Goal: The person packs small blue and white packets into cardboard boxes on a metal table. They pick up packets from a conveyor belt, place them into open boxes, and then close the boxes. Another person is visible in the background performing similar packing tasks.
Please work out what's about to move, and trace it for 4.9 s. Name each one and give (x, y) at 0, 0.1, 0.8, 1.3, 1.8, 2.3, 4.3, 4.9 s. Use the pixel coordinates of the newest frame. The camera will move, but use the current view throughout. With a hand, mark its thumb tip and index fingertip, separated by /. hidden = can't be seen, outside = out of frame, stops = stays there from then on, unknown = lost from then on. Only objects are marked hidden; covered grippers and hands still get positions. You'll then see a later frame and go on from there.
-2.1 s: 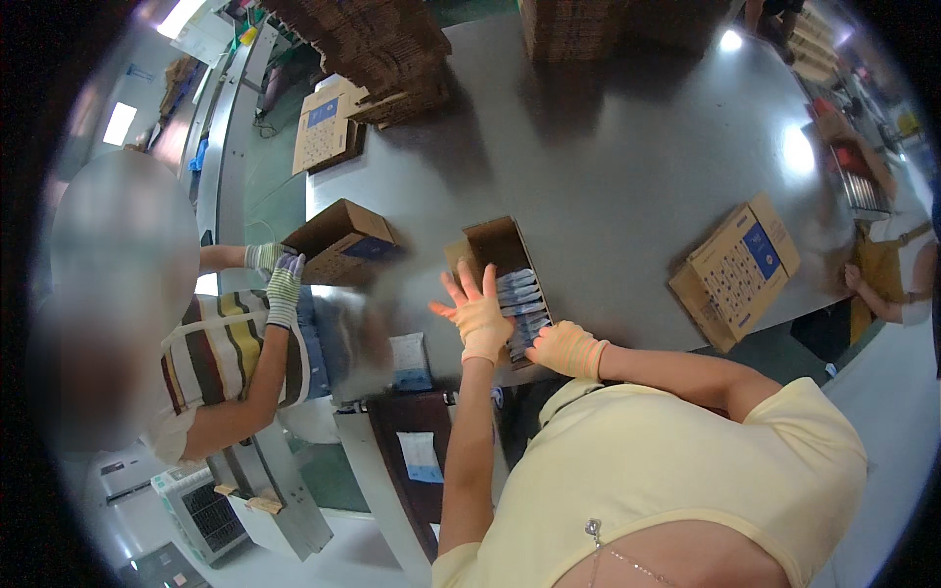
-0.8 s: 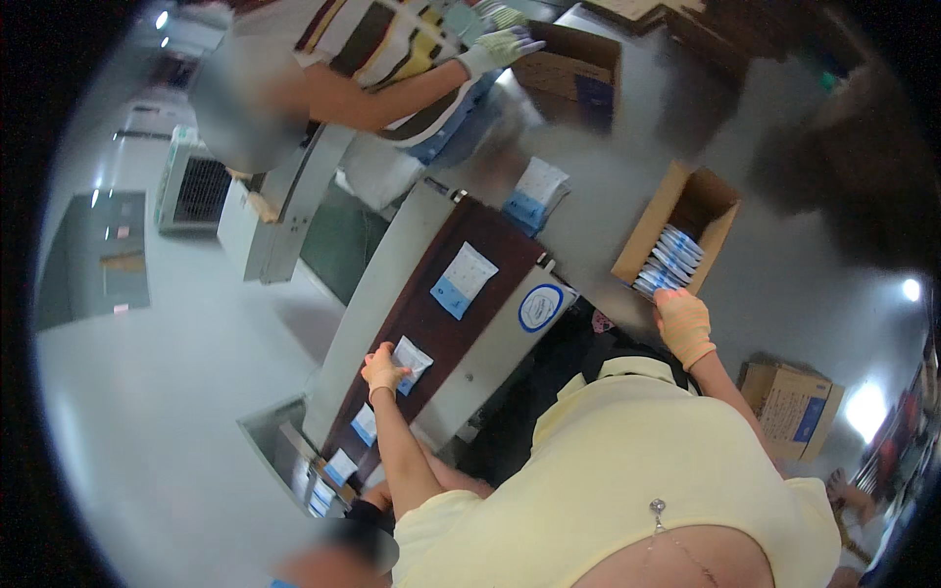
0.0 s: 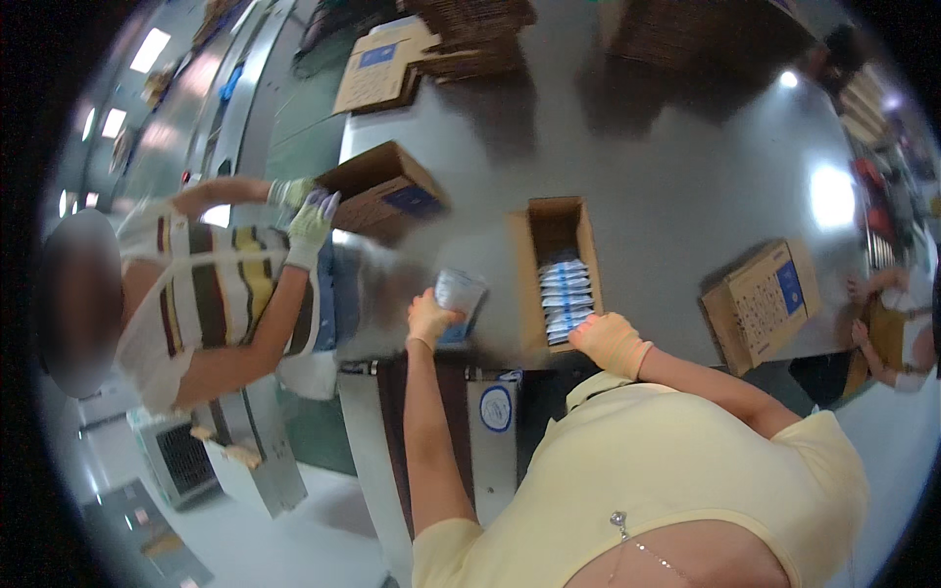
brown cardboard box: (557, 273) (563, 271) (596, 263) (752, 183) (891, 192) stops
brown cardboard box: (765, 301) (765, 301) (765, 301) (765, 301) (765, 301) (762, 274) (588, 277) (571, 270)
bunch of blue and white packets: (565, 281) (565, 281) (565, 281) (695, 189) hidden hidden hidden hidden
bunch of blue and white packets: (457, 300) (497, 288) (566, 234) (716, 164) (860, 159) hidden hidden hidden
left hand: (460, 319)/(444, 297) (484, 310)/(470, 284) (541, 268)/(522, 221) (501, 314)/(491, 297) (688, 303)/(690, 271) (686, 329)/(682, 299) (556, 289)/(554, 288) (559, 288)/(521, 267)
right hand: (589, 347)/(584, 344) (588, 350)/(582, 345) (574, 347)/(571, 341) (679, 234)/(684, 236) (757, 340)/(772, 351) (767, 330)/(782, 331) (625, 352)/(624, 345) (606, 348)/(608, 346)

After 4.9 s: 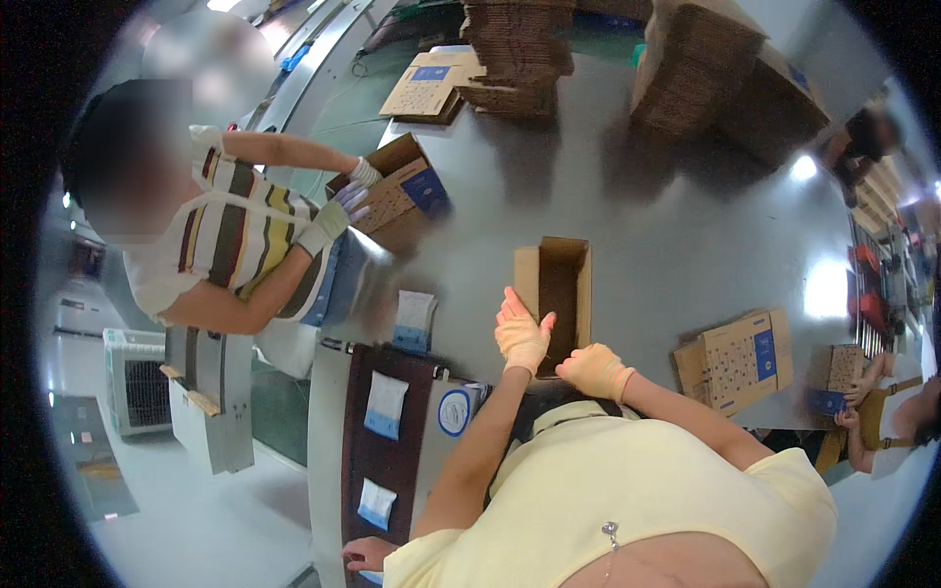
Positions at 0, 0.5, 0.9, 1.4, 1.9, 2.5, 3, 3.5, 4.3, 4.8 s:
left hand: (541, 318)/(510, 292) (525, 328)/(512, 310) (479, 396)/(478, 377) stops

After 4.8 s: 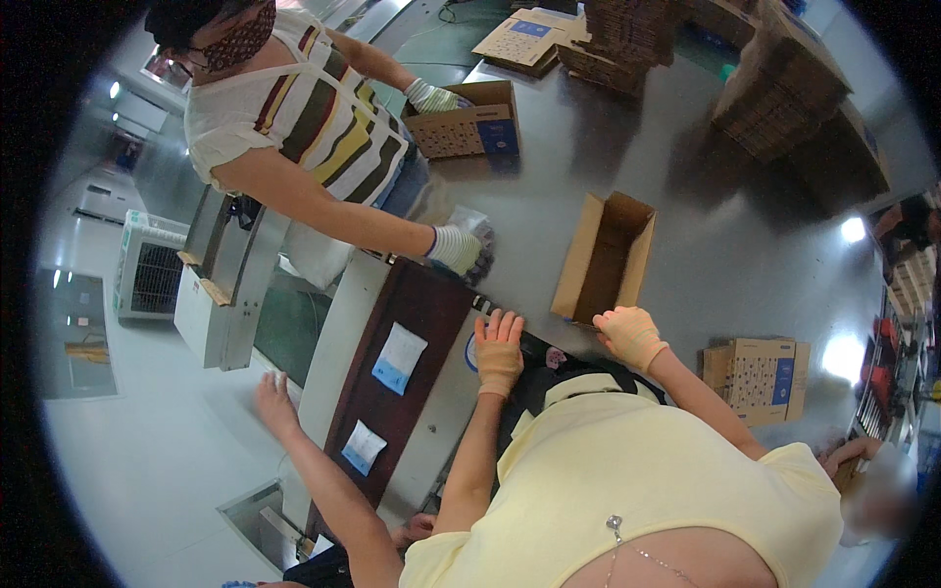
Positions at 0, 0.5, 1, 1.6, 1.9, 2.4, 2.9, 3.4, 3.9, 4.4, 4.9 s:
brown cardboard box: (606, 260) (604, 260) (603, 259) (605, 257) (604, 257) (606, 262) (603, 268) (591, 259) (582, 253) (577, 264) (583, 262)
bunch of blue and white packets: hidden hidden hidden (347, 478) (366, 446) (391, 296) (509, 246) (537, 255) (583, 289) (580, 300) (595, 296)
left hand: (514, 344)/(520, 319) (517, 344)/(523, 320) (519, 345)/(524, 322) (473, 351)/(469, 330) (356, 442)/(345, 430) (384, 302)/(381, 305) (499, 266)/(492, 244) (512, 262)/(521, 250) (580, 303)/(579, 274) (583, 277)/(596, 238) (588, 292)/(594, 276)

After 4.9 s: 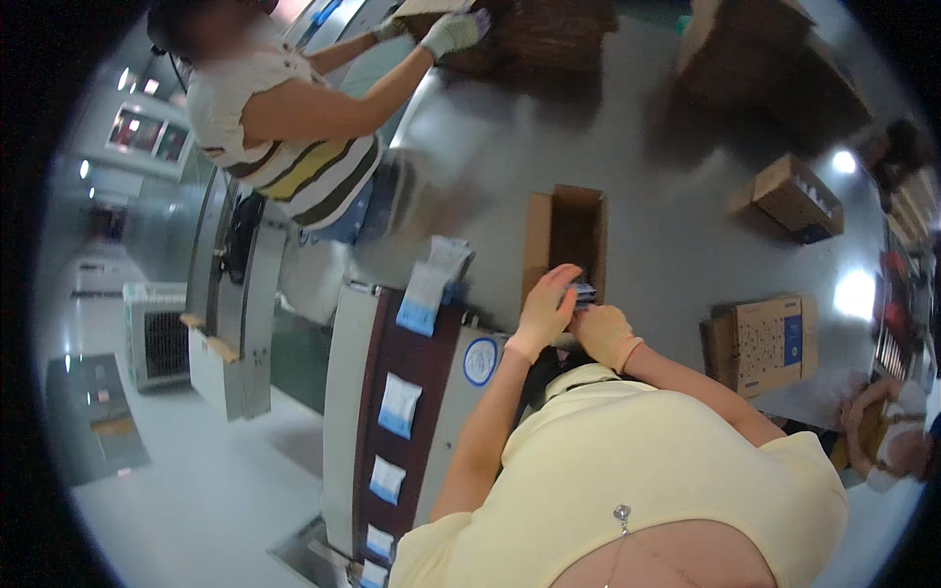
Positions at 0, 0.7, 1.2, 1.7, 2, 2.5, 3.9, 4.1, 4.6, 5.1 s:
brown cardboard box: (566, 257) (562, 254) (568, 250) (576, 249) (577, 247) (565, 251) (561, 247) (563, 246) (574, 244) (595, 224)
bunch of blue and white packets: (581, 293) (570, 300) (570, 300) (570, 300) (570, 300) (570, 300) (570, 300) (570, 300) (570, 300) (569, 274)
bunch of blue and white packets: (387, 479) (394, 332) (493, 253) (538, 238) (572, 257) (578, 262) (575, 261) (575, 261) (575, 261) (582, 239)
bunch of blue and white packets: hidden hidden hidden hidden hidden hidden (436, 255) (453, 255) (524, 186) (608, 199)
left hand: (573, 291)/(578, 272) (391, 331)/(379, 332) (490, 276)/(470, 251) (520, 196)/(505, 218) (558, 283)/(556, 223) (587, 273)/(584, 248) (437, 265)/(424, 263) (463, 270)/(453, 259) (513, 232)/(502, 189) (549, 231)/(532, 193)
right hand: (584, 333)/(578, 327) (589, 337)/(586, 332) (588, 340)/(585, 335) (578, 338)/(576, 332) (573, 334)/(571, 329) (579, 325)/(575, 321) (589, 332)/(585, 327) (585, 339)/(582, 333) (579, 337)/(577, 331) (570, 310)/(569, 303)

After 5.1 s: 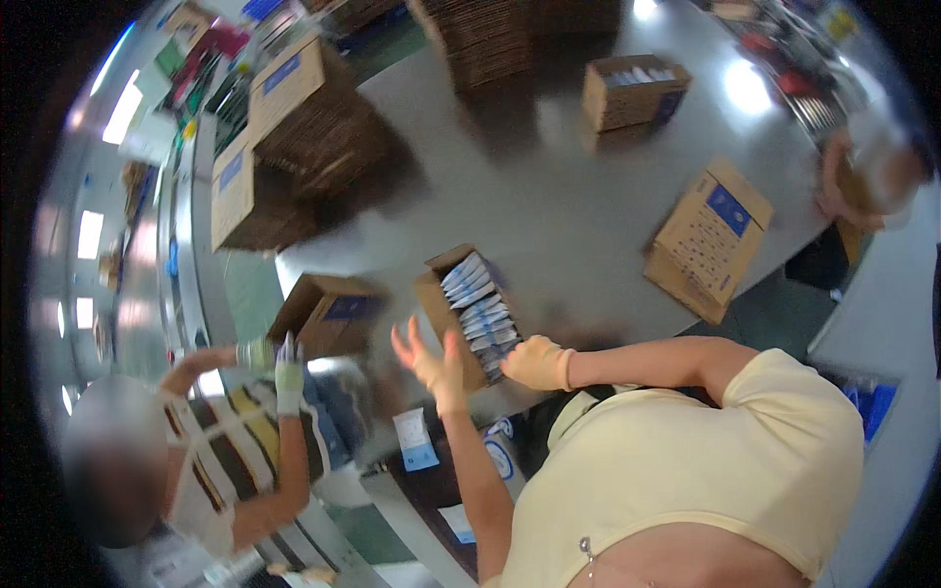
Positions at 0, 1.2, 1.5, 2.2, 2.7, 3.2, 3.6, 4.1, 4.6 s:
brown cardboard box: (470, 318) (745, 77) (745, 77) (745, 77) (745, 77) (745, 77) (745, 77) (745, 77) hidden
brown cardboard box: (713, 235) (713, 235) (713, 233) (529, 287) (521, 309) (512, 305) (537, 305) (496, 333) (501, 315)
bunch of blue and white packets: (466, 279) (744, 60) (744, 60) hidden hidden hidden hidden hidden hidden
left hand: (453, 332)/(415, 317) (644, 273)/(633, 240) (654, 289)/(643, 259) (408, 285)/(395, 273) (468, 334)/(440, 325) (527, 322)/(521, 311) (507, 322)/(513, 315) (473, 344)/(479, 342) (505, 330)/(464, 325)
right hand: (523, 371)/(518, 366) (712, 298)/(733, 297) (704, 295)/(728, 298) (606, 305)/(609, 271) (582, 328)/(558, 296) (564, 298)/(555, 261) (602, 352)/(592, 341) (561, 367)/(561, 365) (564, 360)/(562, 355)

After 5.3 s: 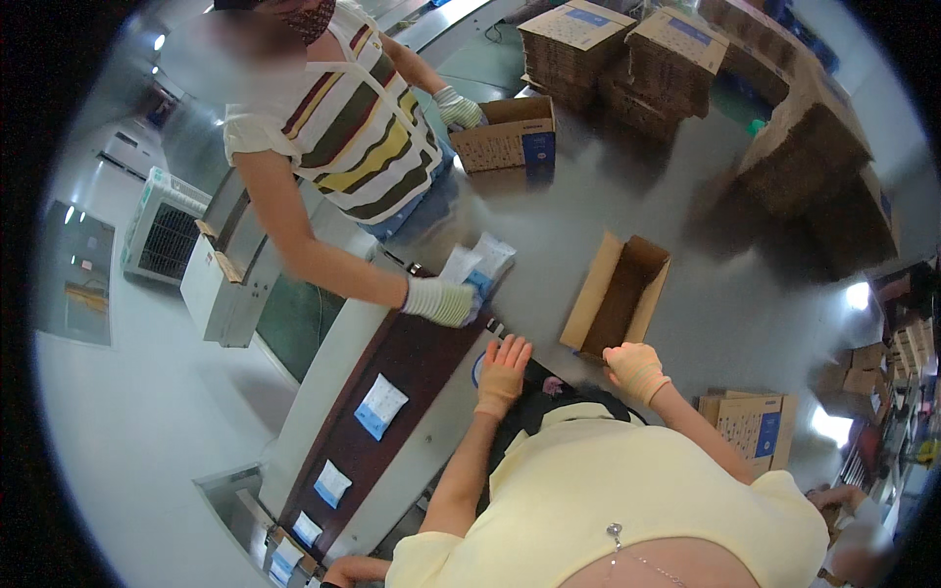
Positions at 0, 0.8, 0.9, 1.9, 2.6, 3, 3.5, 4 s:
left hand: (519, 365)/(528, 345) (521, 371)/(531, 343) (521, 371)/(531, 343) (536, 348)/(531, 357) (531, 364)/(532, 353) stops

